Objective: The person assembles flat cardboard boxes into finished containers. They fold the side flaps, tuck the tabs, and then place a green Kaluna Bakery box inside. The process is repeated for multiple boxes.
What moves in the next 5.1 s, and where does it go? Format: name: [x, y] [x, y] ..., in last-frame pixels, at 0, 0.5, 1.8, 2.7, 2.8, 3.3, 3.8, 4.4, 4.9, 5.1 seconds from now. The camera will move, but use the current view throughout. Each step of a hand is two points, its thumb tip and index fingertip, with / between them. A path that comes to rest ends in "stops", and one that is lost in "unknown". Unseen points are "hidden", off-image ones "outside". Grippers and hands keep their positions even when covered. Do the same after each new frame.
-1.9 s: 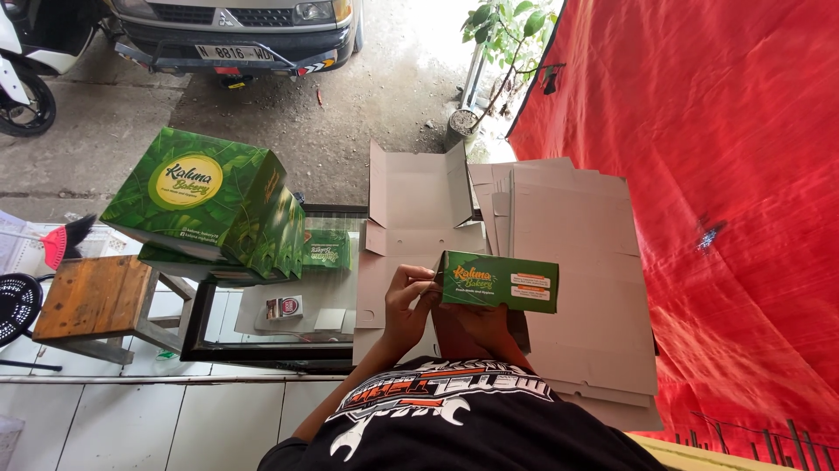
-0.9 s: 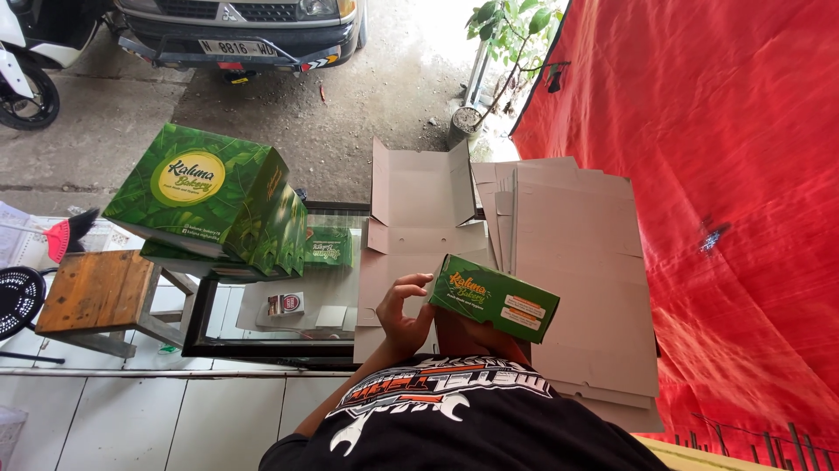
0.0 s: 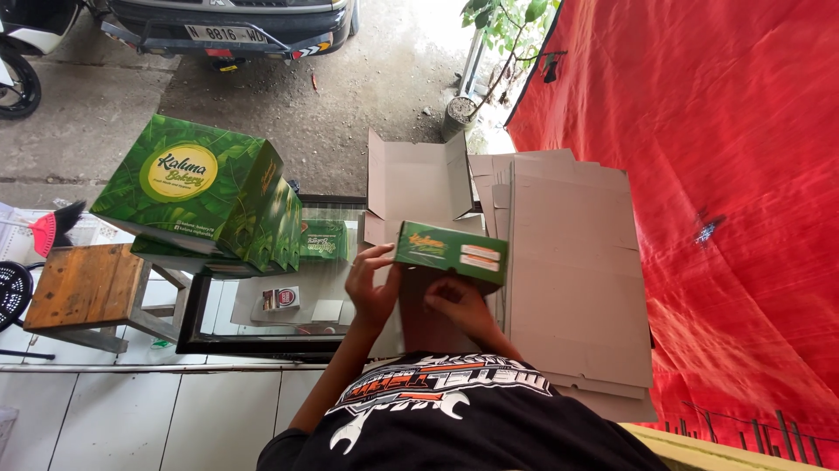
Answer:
green Kaluna Bakery box: [448, 271] [431, 271] [439, 277] [424, 279] [424, 278] [424, 276] [431, 276] [296, 252] [136, 173] [154, 171]
left hand: [400, 261]/[391, 261] [389, 279]/[381, 258] [380, 267]/[370, 250] [399, 284]/[375, 263] [399, 284]/[374, 262] [399, 282]/[378, 261] [414, 303]/[381, 270] [177, 319]/[200, 278] [19, 194]/[62, 192] [58, 207]/[99, 198]
right hand: [429, 300]/[428, 294] [462, 316]/[465, 285] [482, 272]/[477, 260] [455, 283]/[466, 262] [458, 276]/[467, 260] [458, 269]/[465, 261] [472, 272]/[471, 263] [401, 244]/[377, 221] [230, 149]/[236, 141] [241, 146]/[257, 139]

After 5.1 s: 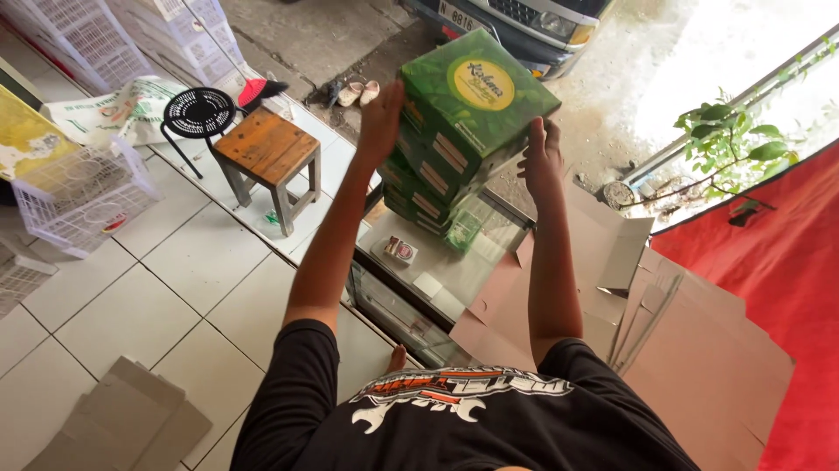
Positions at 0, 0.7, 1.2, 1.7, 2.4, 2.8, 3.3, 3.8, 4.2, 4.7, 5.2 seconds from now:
green Kaluna Bakery box: [475, 99] [478, 77] stops
unfolded cardboard box blank: [564, 290] [564, 290] [564, 290] [550, 278] [568, 273] [637, 262] [573, 259] [557, 269] [553, 265] [552, 276] [571, 262]
left hand: [397, 83]/[410, 92] [423, 250]/[427, 252] [491, 292]/[485, 267] [513, 299]/[498, 258] [523, 293]/[538, 271] [557, 283]/[567, 265] [509, 249]/[513, 245] [503, 275]/[498, 276] [482, 268]/[484, 263] [482, 284]/[483, 272] [464, 266]/[474, 271]
right hand: [537, 119]/[538, 118] [567, 243]/[570, 238] [565, 341]/[600, 341] [558, 341]/[597, 326] [581, 347]/[597, 333] [619, 347]/[620, 343] [615, 329]/[615, 328] [595, 341]/[588, 335] [591, 340]/[581, 334] [582, 345]/[578, 340] [620, 334]/[605, 325]

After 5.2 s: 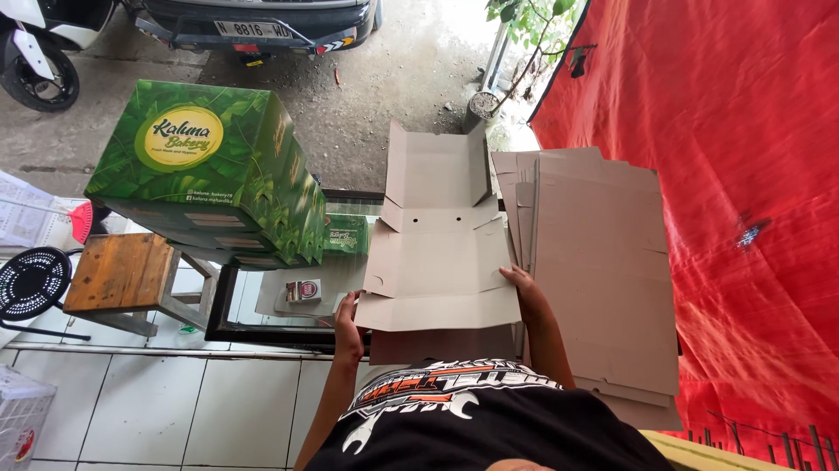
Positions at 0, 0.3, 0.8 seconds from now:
left hand: [348, 296]/[363, 292] [384, 309]/[374, 292] [398, 306]/[400, 291]
right hand: [502, 268]/[492, 265] [507, 290]/[493, 275] [500, 321]/[499, 279]

